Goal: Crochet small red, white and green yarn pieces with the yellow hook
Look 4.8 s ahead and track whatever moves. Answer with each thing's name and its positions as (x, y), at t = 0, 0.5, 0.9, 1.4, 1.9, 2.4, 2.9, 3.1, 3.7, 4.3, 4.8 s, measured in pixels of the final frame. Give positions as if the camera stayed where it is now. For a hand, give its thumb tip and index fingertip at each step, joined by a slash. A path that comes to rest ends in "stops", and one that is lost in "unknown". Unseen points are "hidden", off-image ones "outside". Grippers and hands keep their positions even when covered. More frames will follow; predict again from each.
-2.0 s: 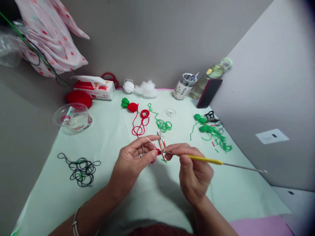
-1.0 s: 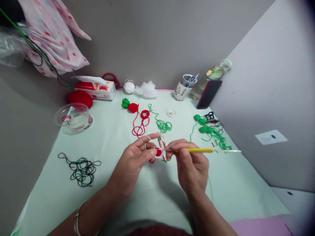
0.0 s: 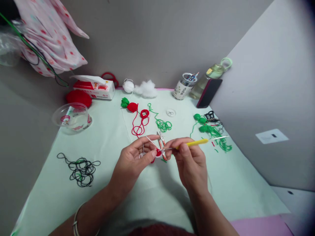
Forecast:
yellow crochet hook: (194, 143) (198, 149) (195, 181) (196, 147) (197, 147) (191, 140) (198, 153) (195, 182) (190, 178) (197, 154) (192, 153)
white yarn strand: (149, 140) (148, 141) (148, 142) (149, 141) (150, 141) (147, 139) (149, 141) (148, 142) (143, 140) (142, 138) (149, 141)
left hand: (158, 149)/(160, 138) (157, 148)/(157, 139) (158, 149)/(157, 141) (158, 146)/(158, 141) (159, 149)/(160, 142) (159, 147)/(158, 134) (158, 150)/(158, 139) (157, 149)/(157, 139) (156, 146)/(153, 136) (156, 146)/(155, 133) (161, 151)/(160, 136)
right hand: (182, 143)/(171, 148) (180, 148)/(171, 150) (170, 162)/(159, 160) (181, 145)/(171, 146) (182, 145)/(171, 146) (182, 140)/(173, 146) (178, 151)/(168, 154) (170, 161)/(160, 161) (164, 160)/(155, 156) (176, 151)/(167, 150) (171, 147)/(164, 148)

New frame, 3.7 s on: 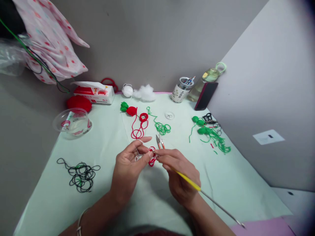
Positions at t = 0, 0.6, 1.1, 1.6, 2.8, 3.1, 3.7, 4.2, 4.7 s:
yellow crochet hook: (188, 180) (194, 157) (189, 156) (191, 150) (192, 148) (198, 159) (172, 191) (190, 160) (182, 145)
red and white crochet piece: (153, 154) (152, 156) (156, 158) (153, 157) (159, 158) (156, 158) (156, 159) (156, 158) (156, 164)
white yarn strand: (142, 144) (140, 142) (147, 144) (144, 145) (147, 145) (145, 144) (147, 145) (148, 145) (154, 152)
left hand: (155, 150)/(151, 139) (154, 150)/(154, 136) (160, 154)/(158, 140) (157, 150)/(156, 138) (160, 154)/(158, 139) (158, 153)/(155, 139) (160, 153)/(158, 138) (160, 153)/(158, 138) (166, 166)/(167, 146)
right hand: (162, 164)/(154, 159) (174, 154)/(165, 153) (169, 150)/(162, 151) (173, 150)/(165, 150) (178, 149)/(169, 150) (177, 155)/(167, 155) (161, 164)/(151, 159) (168, 155)/(161, 155) (176, 146)/(169, 154)

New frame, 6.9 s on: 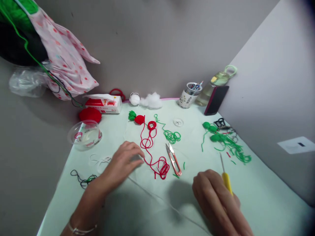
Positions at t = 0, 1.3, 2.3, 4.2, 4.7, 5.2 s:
yellow crochet hook: (227, 182) (224, 215) (227, 213) hidden hidden outside
white yarn strand: (130, 179) (105, 163) stops
green yarn strand: (171, 135) (171, 135) (175, 113) (168, 139) (169, 137) (142, 117)
left hand: (143, 160)/(144, 160) (135, 115)/(133, 109) (181, 101)/(180, 106) (170, 128)/(170, 131) (163, 119)/(161, 121) (154, 82)/(145, 82)
right hand: (239, 226)/outside outside outside unknown

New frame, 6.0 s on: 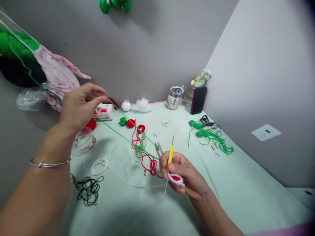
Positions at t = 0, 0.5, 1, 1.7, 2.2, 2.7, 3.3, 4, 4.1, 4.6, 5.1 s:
yellow crochet hook: (170, 158) (179, 148) (186, 143) (166, 156) (164, 157) (164, 155) (166, 155) (165, 155) (163, 157) (165, 157) (162, 156)
red and white crochet piece: (176, 179) (185, 166) (192, 159) (172, 175) (170, 178) (170, 174) (172, 174) (171, 172) (170, 175) (171, 177) (164, 177)
green yarn strand: (133, 131) (118, 114) (124, 140) (114, 139) (115, 139) (141, 141) (118, 136) (114, 140) (112, 140) (112, 139) (116, 140)
right hand: (167, 166)/(163, 167) (176, 152)/(171, 154) (184, 148)/(179, 146) (163, 162)/(158, 163) (161, 166)/(156, 168) (162, 162)/(157, 164) (163, 163)/(158, 163) (162, 161)/(157, 163) (160, 163)/(155, 165) (161, 164)/(158, 168) (156, 165)/(153, 166)

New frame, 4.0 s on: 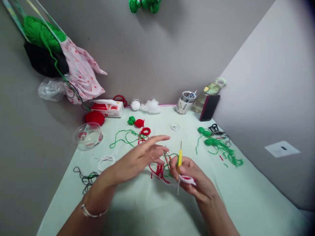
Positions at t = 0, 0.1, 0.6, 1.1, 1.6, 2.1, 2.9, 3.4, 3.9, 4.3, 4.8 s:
yellow crochet hook: (180, 161) (179, 162) (181, 162) (178, 161) (177, 159) (176, 160) (177, 162) (203, 161) (208, 169) (213, 175) (208, 157)
red and white crochet piece: (187, 180) (186, 182) (188, 185) (180, 183) (181, 177) (180, 179) (178, 182) (182, 168) (178, 169) (176, 164) (170, 160)
left hand: (164, 147)/(171, 138) (174, 148)/(180, 141) (165, 145)/(171, 162) (171, 151)/(171, 150) (159, 150)/(156, 152) (160, 140)/(157, 141) (172, 154)/(178, 159) (173, 155)/(172, 147) (180, 165)/(180, 147) (182, 160)/(179, 146) (176, 157)/(176, 147)
right hand: (178, 167)/(170, 168) (177, 168)/(168, 170) (178, 170)/(173, 173) (173, 170)/(167, 171) (173, 165)/(167, 166) (172, 167)/(166, 168) (172, 169)/(166, 169) (182, 158)/(180, 158) unknown

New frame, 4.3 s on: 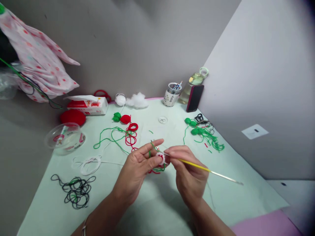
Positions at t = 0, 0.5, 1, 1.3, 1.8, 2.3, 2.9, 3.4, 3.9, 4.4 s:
yellow crochet hook: (195, 165) (191, 148) (174, 185) (191, 154) (188, 151) (192, 147) (198, 176) (196, 186) (190, 152) (188, 156)
red and white crochet piece: (160, 159) (154, 155) (156, 158) (157, 158) (159, 158) (159, 158) (158, 157) (157, 158) (160, 158) (155, 167)
left hand: (165, 154)/(163, 140) (159, 151)/(160, 141) (161, 150)/(159, 138) (161, 150)/(159, 139) (162, 151)/(159, 139) (158, 149)/(160, 140) (158, 152)/(157, 142) (160, 153)/(157, 142) (151, 146)/(156, 140) (151, 146)/(158, 138)
right hand: (170, 157)/(167, 154) (179, 147)/(173, 147) (164, 157)/(156, 153) (174, 151)/(167, 151) (173, 150)/(168, 148) (180, 146)/(172, 150) (172, 162)/(162, 161) (169, 165)/(161, 162) (174, 150)/(168, 152) (168, 157)/(160, 161)

